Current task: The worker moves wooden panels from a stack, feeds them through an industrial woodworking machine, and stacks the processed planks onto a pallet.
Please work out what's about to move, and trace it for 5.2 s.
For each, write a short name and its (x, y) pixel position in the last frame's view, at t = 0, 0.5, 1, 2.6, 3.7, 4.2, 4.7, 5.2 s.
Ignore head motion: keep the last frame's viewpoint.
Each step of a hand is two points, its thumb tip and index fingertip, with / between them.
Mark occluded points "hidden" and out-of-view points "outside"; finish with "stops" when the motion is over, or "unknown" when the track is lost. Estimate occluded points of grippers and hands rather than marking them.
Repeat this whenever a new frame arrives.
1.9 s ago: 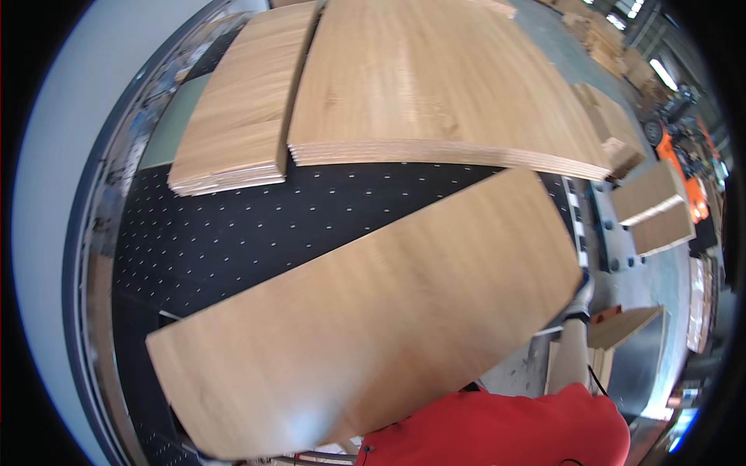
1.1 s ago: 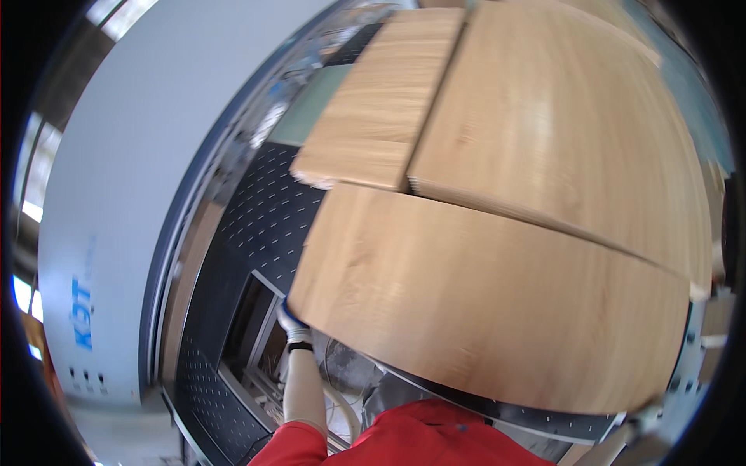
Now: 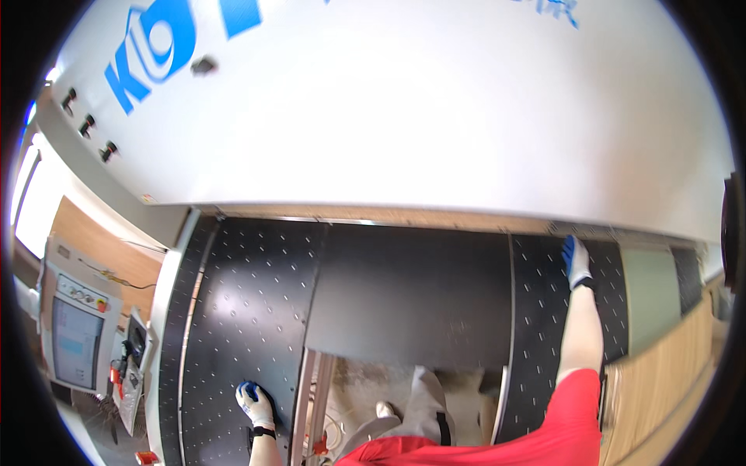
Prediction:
stack of narrow wooden planks: (390, 218) (405, 234) (419, 250) (242, 389) (179, 425) (179, 425) (179, 425) (172, 409)
stack of narrow wooden planks: hidden hidden (442, 227) (262, 389) (220, 436) (220, 435) (223, 414) (218, 397)
bundle of thin wood strips: hidden hidden hidden (329, 338) (312, 387) (328, 395) (362, 406) (362, 406)
left hand: (257, 388)/(249, 384) (255, 377)/(245, 382) (295, 352)/(286, 349) outside/(237, 451) outside outside outside outside
right hand: (578, 236)/(571, 234) (569, 215)/(560, 214) (552, 250)/(547, 250) (279, 450)/(294, 438) (220, 398)/(234, 382) (246, 424)/(242, 404) (218, 394)/(226, 380) (198, 362)/(218, 350)

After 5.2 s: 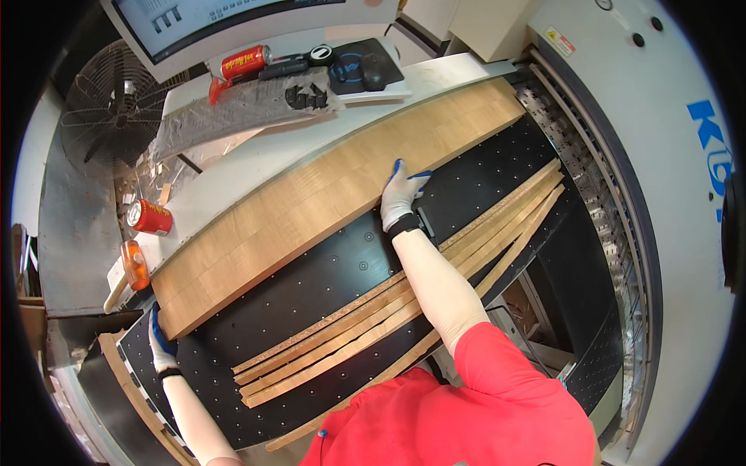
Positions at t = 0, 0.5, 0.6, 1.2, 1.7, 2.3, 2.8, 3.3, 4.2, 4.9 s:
stack of narrow wooden planks: (321, 184) (373, 155) (379, 148) (434, 126) (413, 133) (415, 108) (414, 128) (417, 129) (440, 121) hidden
stack of narrow wooden planks: (335, 206) (374, 194) (375, 191) (425, 171) (429, 158) (432, 123) (432, 151) (423, 160) (433, 159) hidden
left hand: (154, 314)/(160, 305) (181, 289)/(189, 280) (198, 278)/(203, 267) (305, 203)/(307, 194) (280, 220)/(269, 212) (268, 434)/(266, 418) (216, 456)/(211, 447) (325, 217)/(307, 203) (334, 183)/(351, 178) (482, 207)/(462, 178)
right hand: (399, 162)/(426, 171) (465, 133)/(475, 137) (478, 125)/(483, 124) (522, 110)/(513, 110) (473, 120)/(465, 124) (478, 108)/(467, 108) (473, 118)/(469, 126) (469, 123)/(465, 135) (496, 112)/(489, 118) (541, 259)/(541, 252)

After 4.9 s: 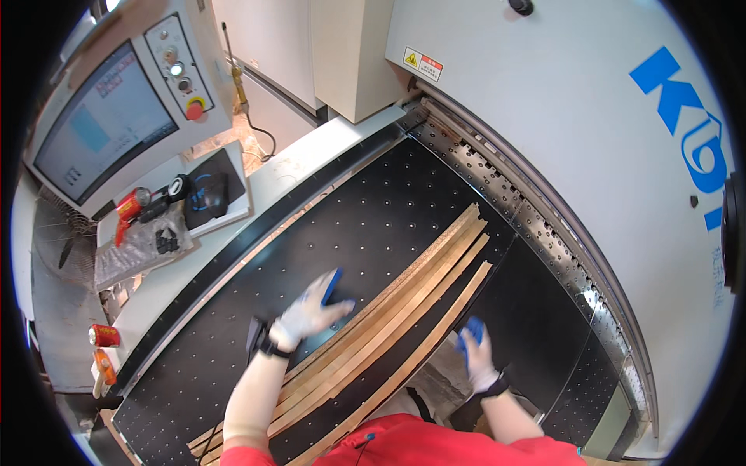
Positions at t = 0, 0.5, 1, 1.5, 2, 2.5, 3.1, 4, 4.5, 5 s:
bundle of thin wood strips: (367, 338) (313, 397) (290, 438) outside outside outside hidden hidden hidden hidden
left hand: (350, 307)/(334, 272) (328, 419)/(302, 377) (297, 452)/(272, 419) outside outside outside unknown
right hand: (461, 331)/(465, 319) (330, 384)/(334, 381) (344, 413)/(298, 388) (294, 445)/(250, 426) outside outside outside unknown

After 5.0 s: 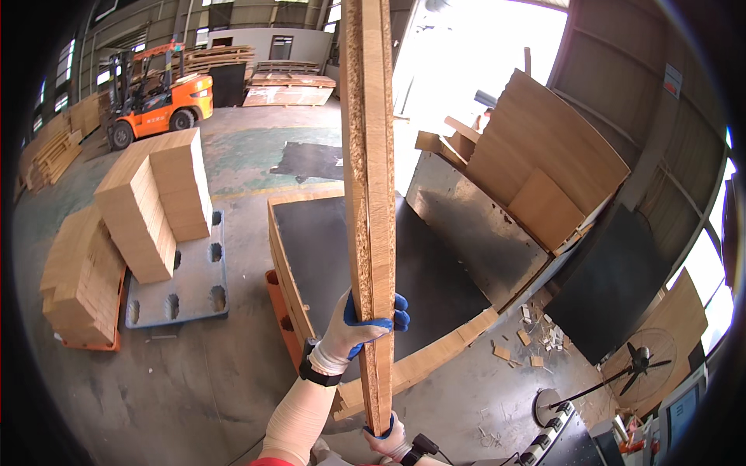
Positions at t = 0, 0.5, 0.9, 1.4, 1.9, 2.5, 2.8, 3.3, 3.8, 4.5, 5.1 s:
bundle of thin wood strips: (371, 210) (503, 189) (589, 91) hidden hidden hidden hidden hidden hidden hidden hidden
left hand: (393, 325)/(393, 288) (499, 232)/(476, 175) (383, 268)/(367, 237) (329, 262)/(340, 233) (329, 291)/(362, 276) unknown
right hand: (363, 428)/(379, 415) (407, 350)/(415, 336) (646, 83)/(638, 77) (599, 29)/(593, 3) (458, 254)/(482, 220) unknown

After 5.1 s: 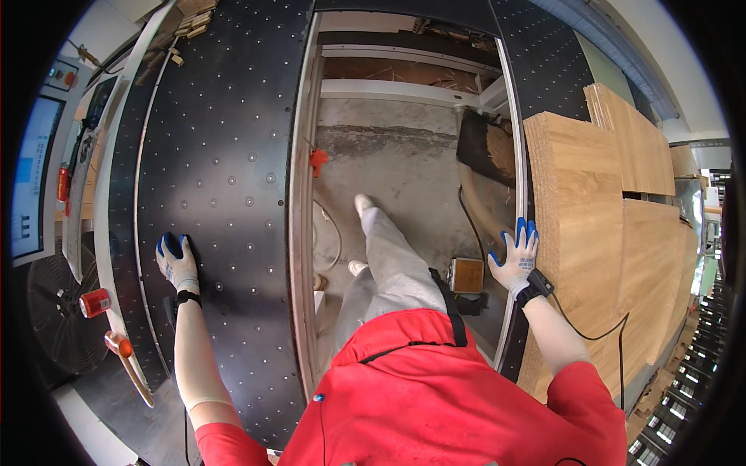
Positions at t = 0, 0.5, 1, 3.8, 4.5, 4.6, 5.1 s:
handful of small wood offcuts: (195, 23) (195, 23) (195, 23) (195, 23) (195, 23) (195, 23) (189, 44)
left hand: (182, 239)/(165, 237) (179, 241)/(163, 240) (192, 240)/(170, 239) (254, 279)/(238, 285) (205, 220)/(177, 232) (200, 179)/(167, 186) (187, 128)/(146, 143)

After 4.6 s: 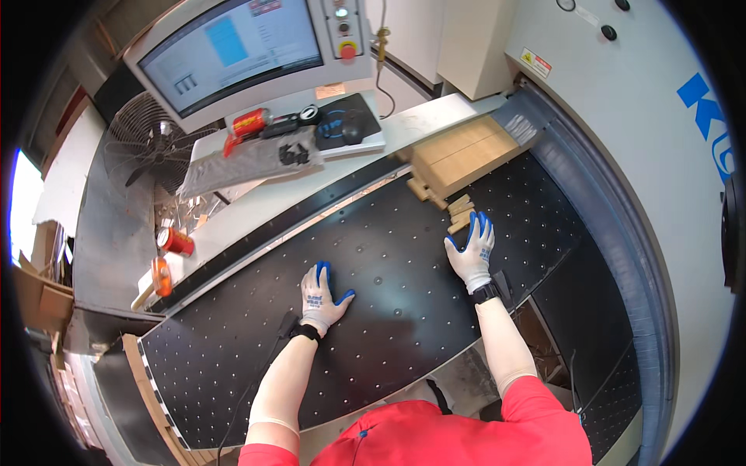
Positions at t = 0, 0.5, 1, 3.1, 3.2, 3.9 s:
stack of narrow wooden planks: (457, 143) (457, 143) (457, 143) (457, 143) (457, 143) (433, 147)
stack of narrow wooden planks: (470, 163) (470, 163) (470, 163) (470, 163) (470, 163) (447, 173)
handful of small wood offcuts: (460, 212) (461, 201) (465, 236) hidden hidden hidden
few small wood offcuts: (422, 191) (422, 191) (392, 208) hidden hidden hidden
left hand: (346, 294)/(323, 265) (381, 243)/(345, 202) (391, 234)/(371, 210) (136, 357)/(131, 348) (159, 354)/(153, 345) (376, 177)/(376, 175)
right hand: (444, 241)/(473, 214) (439, 229)/(451, 195) (442, 252)/(447, 237) (236, 366)/(233, 337) (262, 366)/(262, 338) (410, 297)/(425, 273)

